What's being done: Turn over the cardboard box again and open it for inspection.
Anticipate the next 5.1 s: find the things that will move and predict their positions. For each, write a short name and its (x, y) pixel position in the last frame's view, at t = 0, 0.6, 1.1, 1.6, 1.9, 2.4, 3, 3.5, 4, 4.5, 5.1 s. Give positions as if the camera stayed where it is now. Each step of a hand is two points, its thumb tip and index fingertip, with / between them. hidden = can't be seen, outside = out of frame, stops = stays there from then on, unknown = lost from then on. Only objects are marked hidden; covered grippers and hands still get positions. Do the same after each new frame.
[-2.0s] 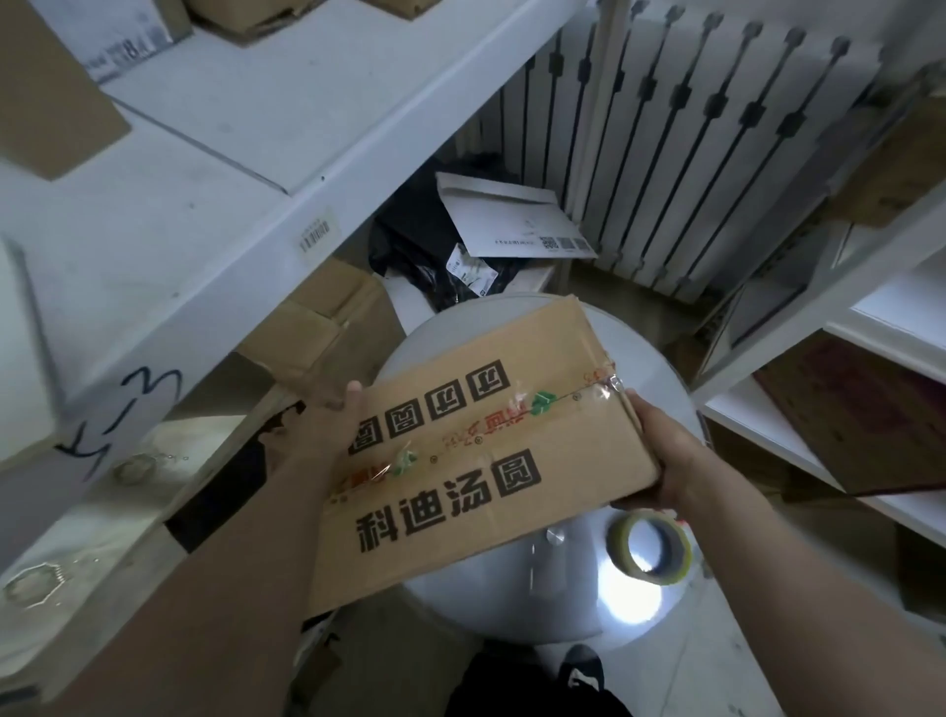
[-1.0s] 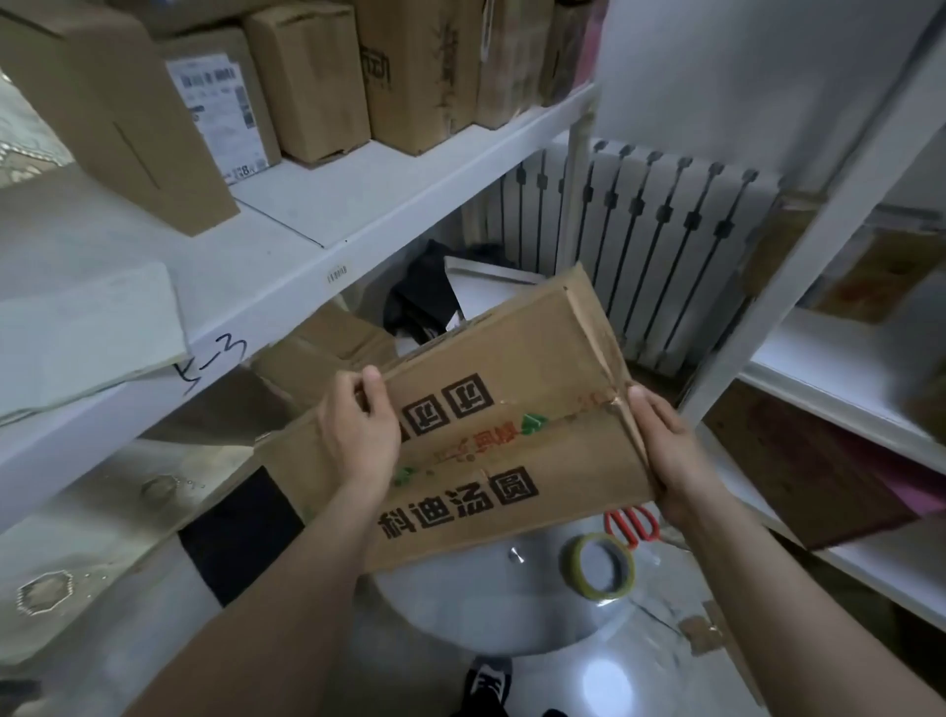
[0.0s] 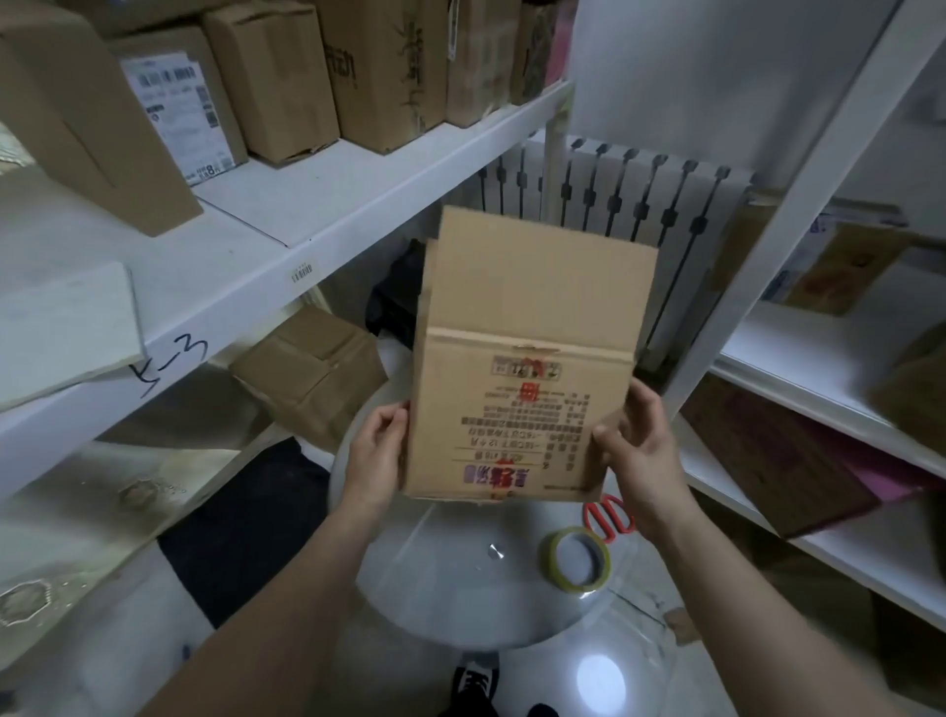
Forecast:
long printed cardboard box: (520, 381) (462, 421) (457, 419) (458, 411) (445, 410) (431, 408) (400, 413) (418, 412) (416, 428) (410, 429) (414, 407)
left hand: (403, 405)/(418, 419) (378, 500)/(396, 509) (409, 470)/(435, 448) (459, 454)/(479, 453) (457, 453)/(453, 456) (376, 460)/(387, 455) (395, 522)/(425, 501) (482, 550)/(503, 500) (484, 535)/(506, 505) (486, 538)/(511, 487) (460, 399)/(465, 385)
right hand: (600, 429)/(615, 382) (532, 540)/(534, 491) (513, 475)/(518, 476) (443, 491)/(517, 436) (443, 493)/(507, 441) (495, 446)/(506, 433) (537, 383)/(574, 370) (571, 418)/(569, 407) (559, 433)/(566, 420) (561, 430)/(565, 420) (556, 418)/(562, 394)

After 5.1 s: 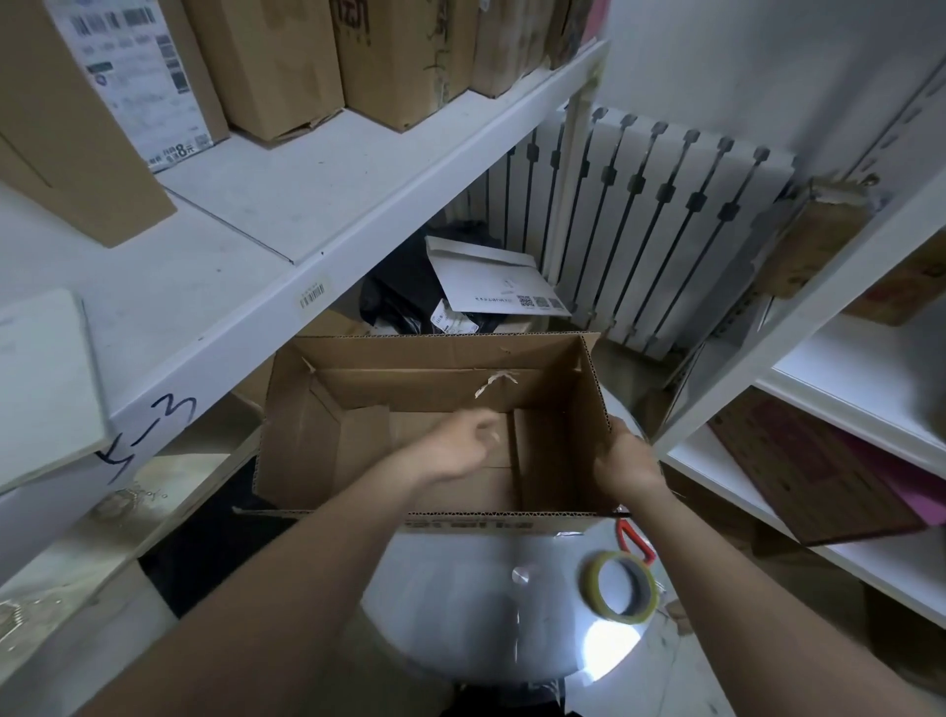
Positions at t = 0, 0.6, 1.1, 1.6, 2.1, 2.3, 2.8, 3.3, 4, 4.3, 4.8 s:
long printed cardboard box: (436, 433) (457, 415) (461, 451) (459, 457) (451, 479) (452, 478) (454, 486) (452, 484) (456, 476) (448, 477) (427, 464)
left hand: (496, 432)/(496, 410) (452, 381)/(441, 321) (451, 400)/(436, 361) (366, 458)/(325, 387) (413, 502)/(388, 499) (421, 491)/(390, 494) (462, 507)/(449, 474) (442, 488)/(448, 487) (435, 472)/(430, 418) (423, 494)/(446, 458) (464, 544)/(443, 445)
right hand: (602, 450)/(605, 418) (613, 453)/(601, 418) (615, 459)/(604, 416) (621, 465)/(615, 437) (539, 478)/(546, 472) (537, 488)/(541, 490) (584, 413)/(575, 409) (581, 407)/(565, 379) (549, 434)/(537, 393) (552, 478)/(542, 438) (545, 464)/(533, 424)

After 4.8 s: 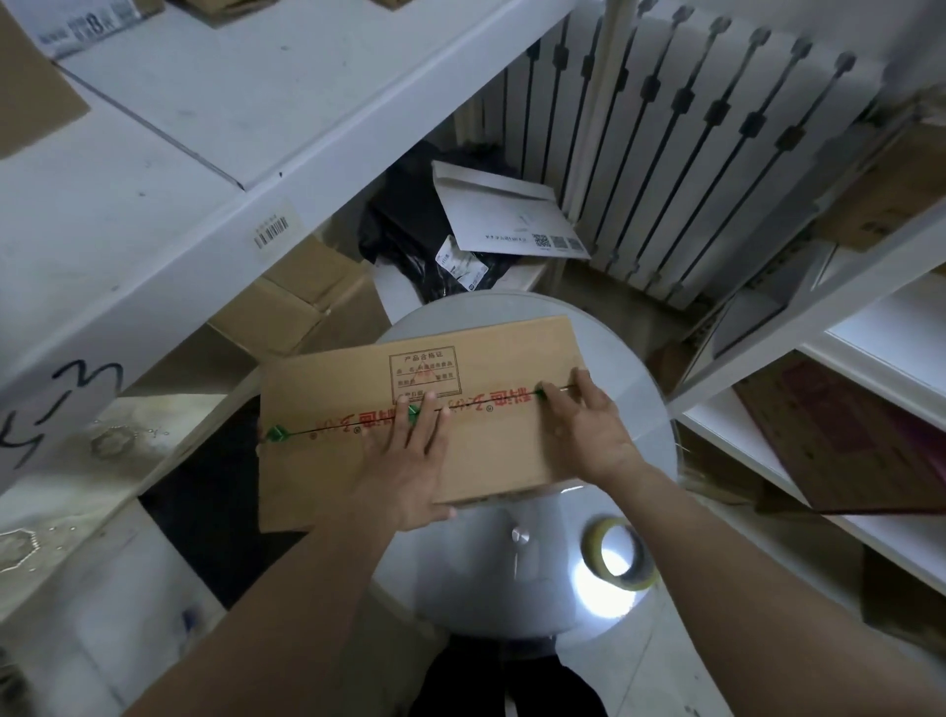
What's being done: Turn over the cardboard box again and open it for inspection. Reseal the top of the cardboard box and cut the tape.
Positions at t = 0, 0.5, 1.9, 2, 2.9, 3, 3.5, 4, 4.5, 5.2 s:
long printed cardboard box: (424, 426) (423, 412) (431, 428) (431, 435) (452, 470) stops
yellowish roll of packing tape: (619, 551) (619, 551) (638, 487) (651, 476) (636, 390) (651, 376) (657, 356) (641, 391) (621, 406) (591, 421)
left hand: (462, 511)/(442, 405) (481, 499)/(458, 389) (509, 442)/(494, 380) (507, 455)/(496, 393) (624, 401)/(611, 377) (640, 428)/(621, 389) (684, 404)/(608, 303) (619, 334)/(625, 320) (610, 383)/(622, 339) (577, 390)/(585, 364)
right hand: (554, 429)/(543, 384) (578, 411)/(560, 375) (628, 492)/(639, 494) (642, 482)/(656, 483) (653, 404)/(653, 391) (674, 383)/(662, 378) (714, 394)/(664, 339) (691, 348)/(650, 362) (620, 415)/(626, 415) (600, 445)/(599, 446)

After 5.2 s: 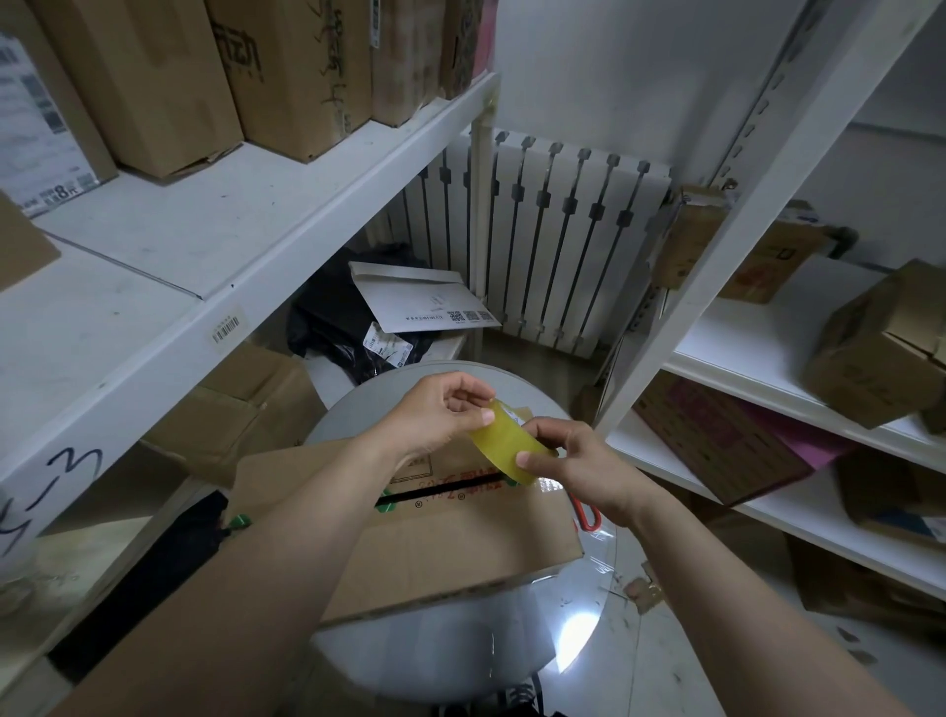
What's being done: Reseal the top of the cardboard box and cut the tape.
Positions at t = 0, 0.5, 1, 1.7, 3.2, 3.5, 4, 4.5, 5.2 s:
long printed cardboard box: (402, 520) (402, 520) (402, 520) (402, 520) (402, 520) (402, 520) (402, 525) (397, 549) (397, 549)
yellowish roll of packing tape: (507, 444) (507, 454) (510, 454) (510, 463) (569, 489) (523, 506) (515, 527) (522, 536) (449, 516)
left hand: (491, 419)/(492, 398) (483, 435)/(487, 411) (486, 429)/(481, 404) (473, 423)/(474, 429) (476, 466)/(473, 465) (438, 473)/(440, 480) (437, 497)/(439, 505) (439, 491)/(438, 498) (375, 469)/(375, 476)
right hand: (515, 459)/(515, 460) (515, 465)/(512, 468) (516, 463)/(512, 464) (518, 472)/(510, 473) (574, 454)/(569, 469) (532, 511)/(516, 489) (537, 518)/(531, 533) (524, 529)/(542, 530) (455, 500)/(456, 502)

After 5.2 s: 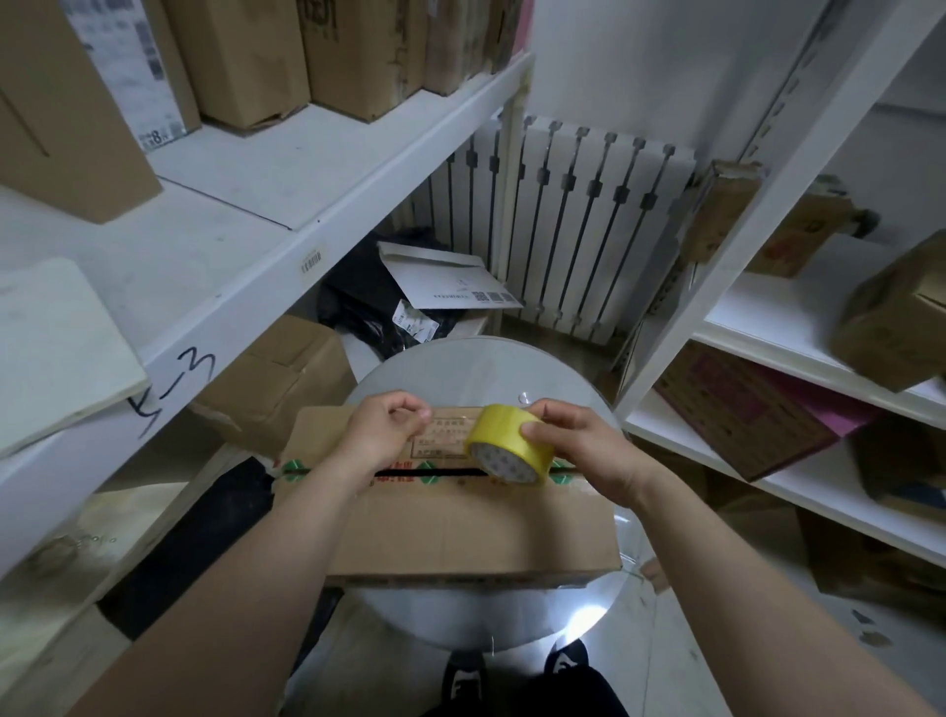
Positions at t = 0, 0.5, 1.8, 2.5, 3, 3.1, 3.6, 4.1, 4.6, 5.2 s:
yellowish roll of packing tape: (511, 444) (523, 431) (513, 440) (562, 468) (524, 462) (527, 468) (514, 469) (501, 466) stops
left hand: (431, 412)/(431, 417) (444, 398)/(445, 404) (347, 447)/(331, 446) (294, 435)/(296, 439) (272, 448)/(274, 457) (273, 450)/(275, 461) (279, 466)/(276, 468) (273, 470)/(276, 467) (278, 468)/(284, 470) (285, 460)/(286, 471)
right hand: (518, 428)/(517, 432) (516, 412)/(519, 418) (537, 425)/(515, 430) (506, 436)/(556, 453) (507, 435)/(536, 447) (507, 439)/(537, 453) (490, 440)/(523, 453) (473, 436)/(501, 448) stops

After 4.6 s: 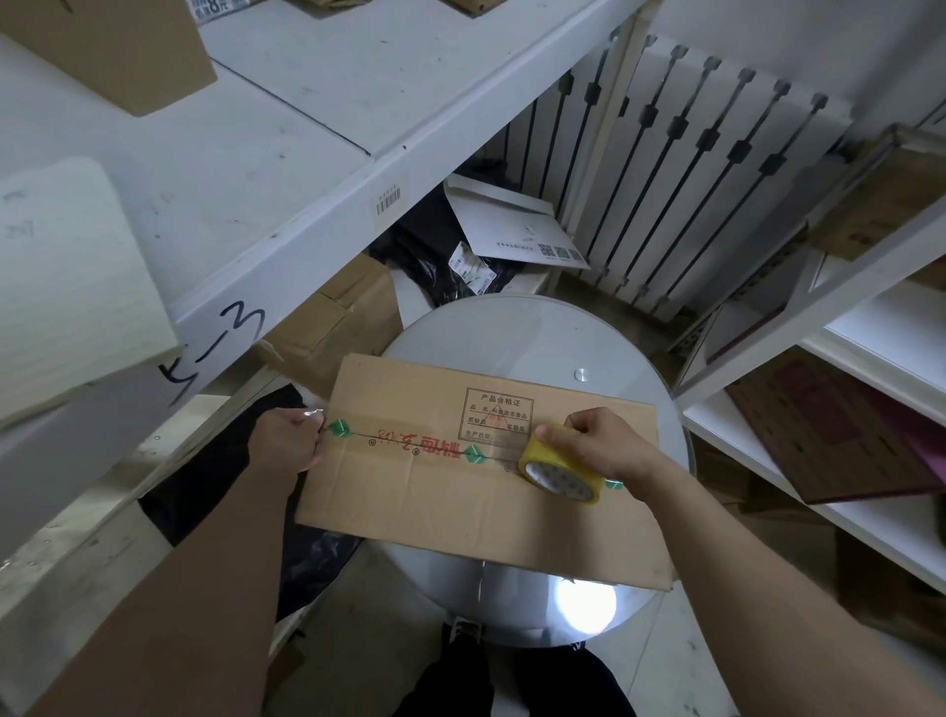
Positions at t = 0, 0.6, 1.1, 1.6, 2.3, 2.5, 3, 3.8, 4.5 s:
yellowish roll of packing tape: (562, 464) (568, 462) (569, 465) (566, 467) (576, 468) (593, 466) (659, 481) (707, 494) (728, 503)
left hand: (318, 417)/(324, 419) (326, 411)/(326, 422) (407, 435)/(365, 396) (535, 504)/(498, 432) (559, 524)/(533, 414) (560, 527)/(535, 417) (564, 531)/(537, 417) (630, 535)/(619, 415) (631, 537)/(620, 416)
right hand: (534, 427)/(569, 444) (539, 428)/(567, 450) (540, 432)/(571, 453) (539, 434)/(571, 454) (583, 453)/(596, 466) (590, 448)/(604, 458) (636, 455)/(661, 451) (707, 483)/(713, 495) (695, 481)/(719, 493)

